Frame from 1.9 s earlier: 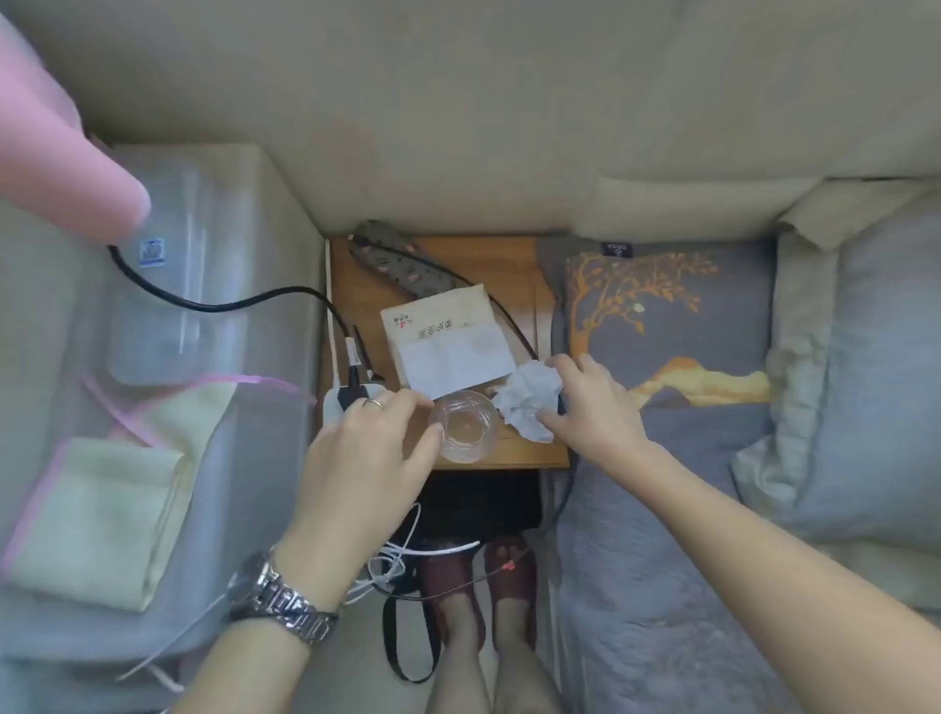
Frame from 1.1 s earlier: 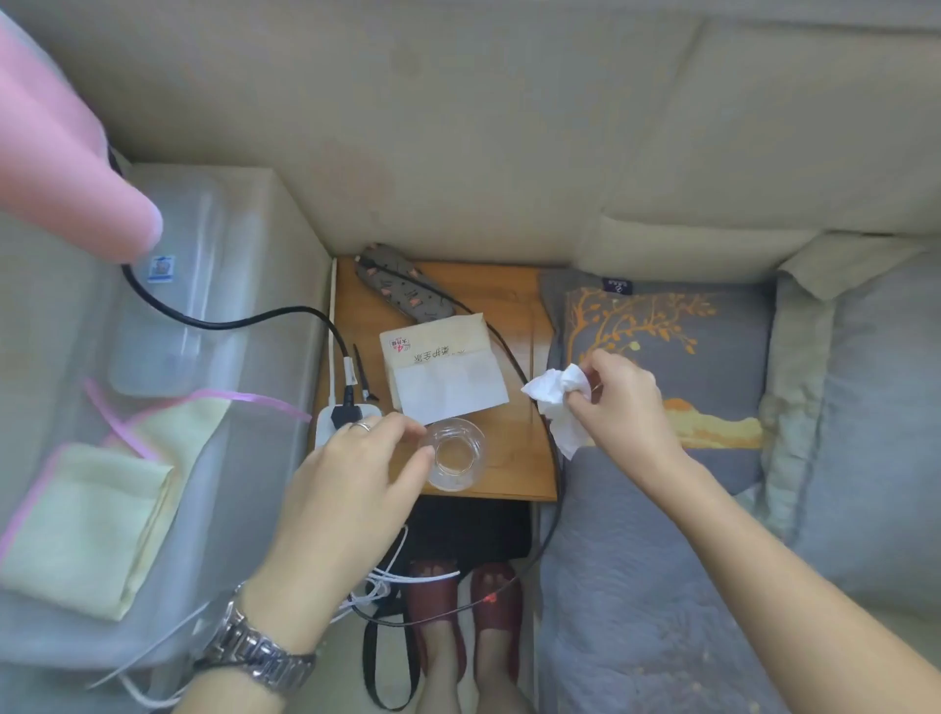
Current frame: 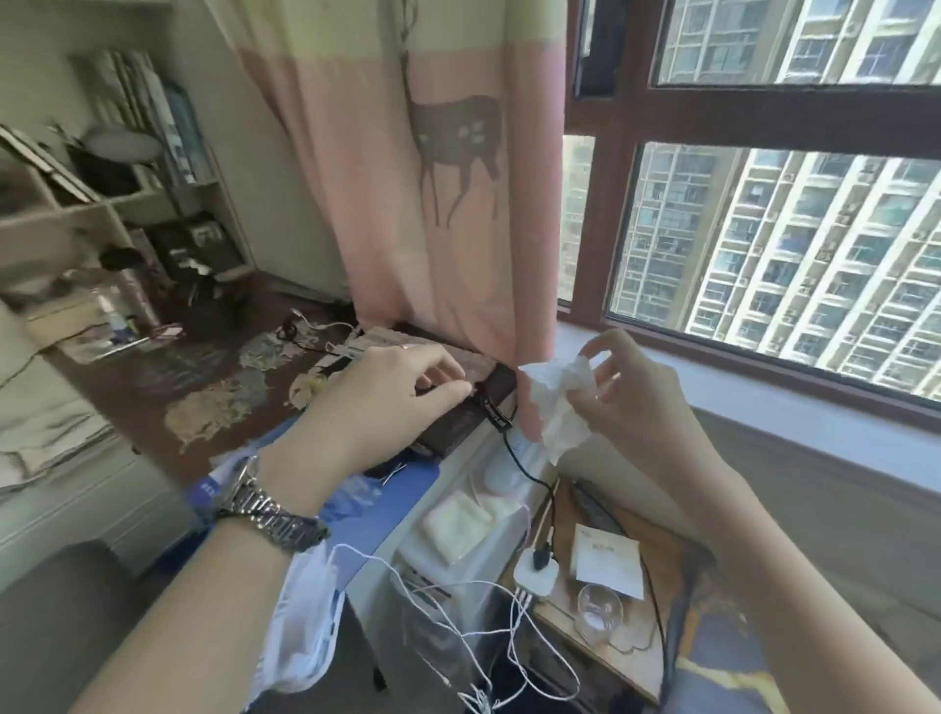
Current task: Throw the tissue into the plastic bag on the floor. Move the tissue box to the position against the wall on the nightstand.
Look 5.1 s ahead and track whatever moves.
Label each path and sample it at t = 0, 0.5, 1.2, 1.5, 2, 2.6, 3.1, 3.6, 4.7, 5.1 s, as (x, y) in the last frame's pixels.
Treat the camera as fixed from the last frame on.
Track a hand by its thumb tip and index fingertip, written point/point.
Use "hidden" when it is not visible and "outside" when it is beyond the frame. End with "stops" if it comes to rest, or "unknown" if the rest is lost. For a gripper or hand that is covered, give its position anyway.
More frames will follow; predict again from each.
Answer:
crumpled white tissue: (559, 400) outside outside outside outside outside outside hidden hidden hidden
left hand: (469, 382)/(465, 386) outside outside outside outside outside outside outside unknown
right hand: (569, 383)/(579, 362) outside outside outside outside outside outside outside unknown

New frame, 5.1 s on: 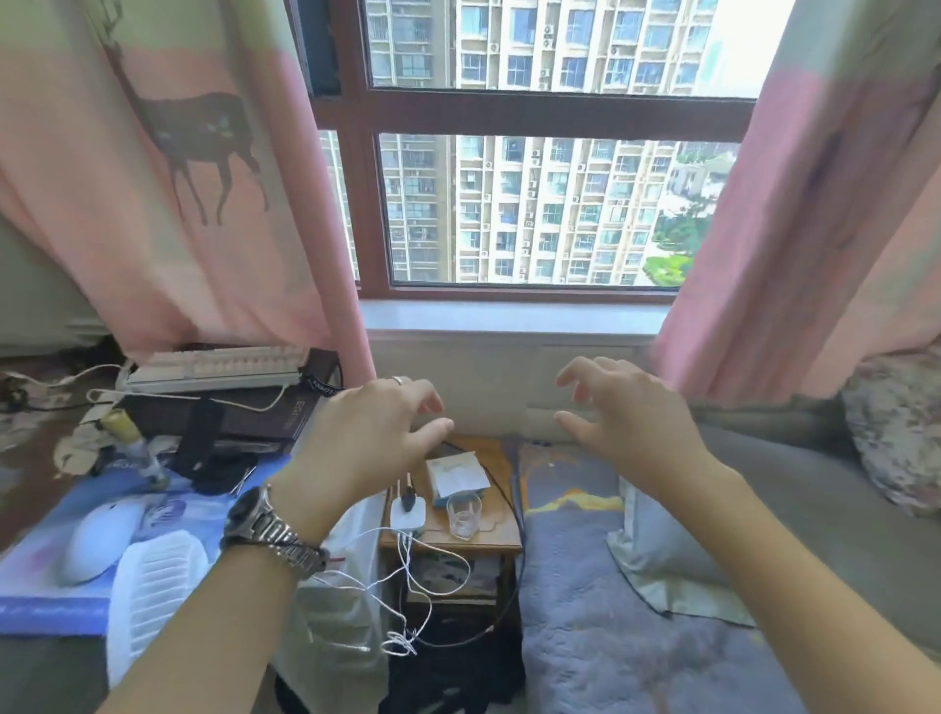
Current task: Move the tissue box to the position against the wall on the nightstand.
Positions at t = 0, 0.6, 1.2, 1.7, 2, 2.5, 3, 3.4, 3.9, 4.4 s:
cream tissue box: (457, 476) (457, 476) (457, 476) (457, 476) (456, 475) (458, 469) (491, 438) stops
left hand: (456, 412)/(445, 404) (428, 396)/(424, 399) (446, 398)/(443, 401) (444, 463)/(435, 451) (446, 470)/(432, 457) (450, 462)/(431, 449) (478, 426)/(462, 414) (481, 424)/(467, 417) (481, 432)/(467, 424) (464, 426)/(464, 425)
right hand: (557, 405)/(557, 377) (503, 394)/(503, 378) (495, 402)/(492, 387) (476, 457)/(476, 441) (471, 468)/(476, 450) (472, 462)/(475, 445) (504, 438)/(514, 422) (505, 437)/(515, 424) (505, 440)/(513, 424) (514, 430)/(519, 419)

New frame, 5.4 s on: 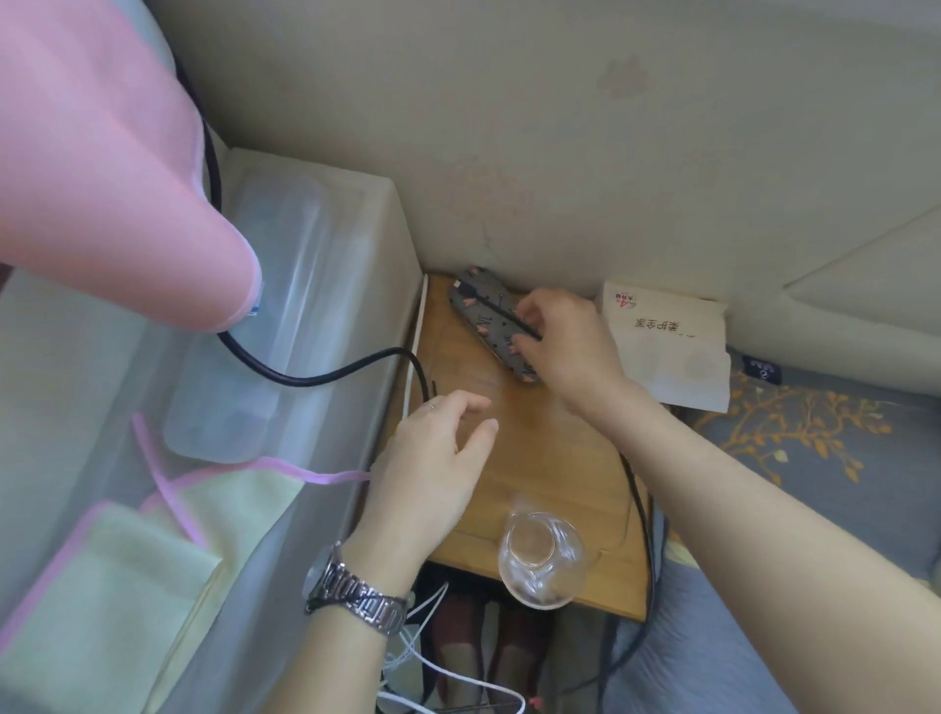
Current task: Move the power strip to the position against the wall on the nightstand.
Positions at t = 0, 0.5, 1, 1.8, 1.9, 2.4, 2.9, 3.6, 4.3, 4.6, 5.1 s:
black charging cable: (644, 523) (644, 523) (648, 491) outside outside outside outside outside outside outside outside
left hand: (494, 418)/(495, 399) (474, 418)/(480, 401) (493, 441)/(498, 418) outside outside outside outside outside outside outside outside
right hand: (520, 337)/(520, 316) (524, 318)/(523, 317) (550, 316)/(544, 320) outside outside outside outside outside outside outside outside

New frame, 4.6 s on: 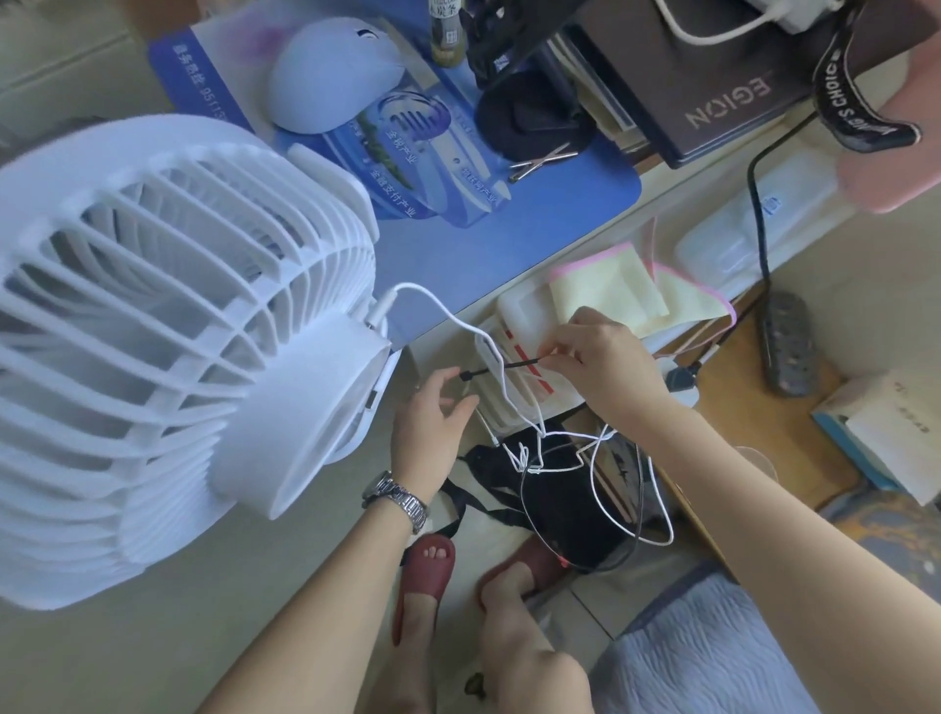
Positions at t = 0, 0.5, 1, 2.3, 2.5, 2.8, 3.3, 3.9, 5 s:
black charging cable: (640, 493) (643, 503) (637, 508) (543, 506) (554, 492) (553, 470) (547, 461) (499, 474) hidden
left hand: (474, 394)/(461, 370) (491, 379)/(489, 384) (472, 404)/(472, 410) (394, 454)/(395, 460) (394, 463)/(396, 471) (385, 495)/(386, 504) (422, 485)/(417, 483) (538, 478)/(537, 458) (827, 422)/(830, 405)
right hand: (543, 357)/(541, 359) (540, 357)/(538, 361) (568, 399)/(572, 374) (546, 486)/(550, 454) (557, 457)/(548, 432) (550, 410)/(544, 392) (550, 415)/(544, 391) (706, 468)/(695, 427) (909, 472)/(914, 444)

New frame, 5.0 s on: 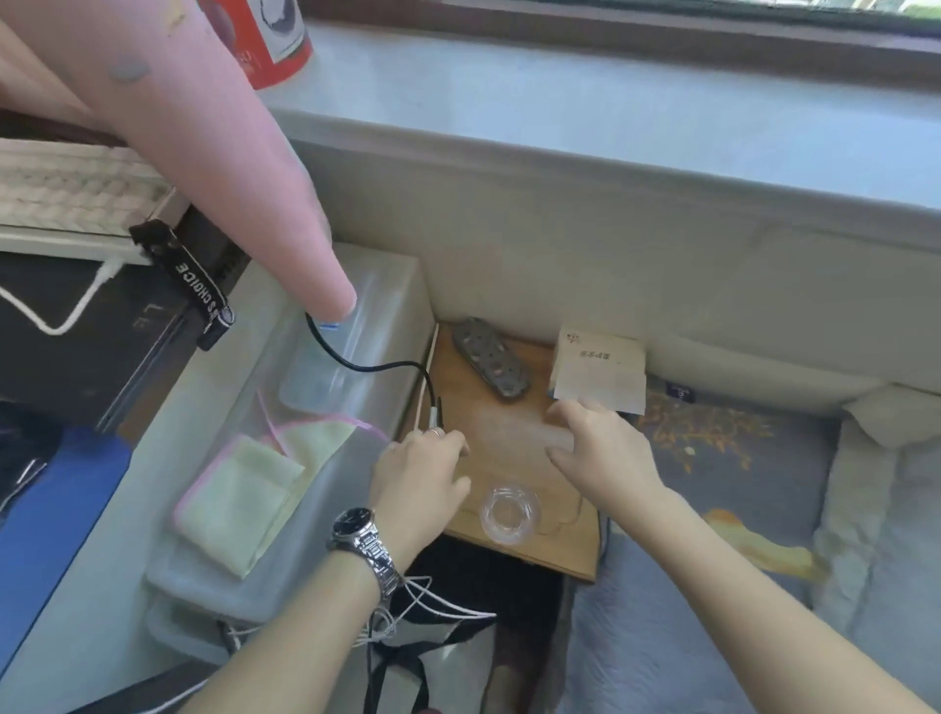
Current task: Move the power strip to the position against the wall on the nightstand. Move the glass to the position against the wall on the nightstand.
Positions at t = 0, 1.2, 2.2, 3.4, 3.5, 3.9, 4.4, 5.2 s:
gray patterned oblong case (power strip): (491, 358) (488, 354) (502, 346) stops
clear drinking glass: (509, 515) (509, 515) (509, 515) (509, 515) (509, 515) (509, 515) (505, 508) (511, 434)
left hand: (466, 461)/(470, 438) (470, 372)/(472, 334) (490, 374)/(489, 330) (499, 368)/(492, 329) (502, 368)/(492, 330) (488, 407)/(479, 370) (462, 476)/(453, 438) (449, 440)/(444, 410)
right hand: (559, 440)/(553, 411) (521, 386)/(510, 348) (525, 370)/(524, 326) (535, 361)/(536, 344) (533, 366)/(540, 343) (517, 469)/(546, 429) (497, 546)/(520, 484) (501, 459)/(525, 414)

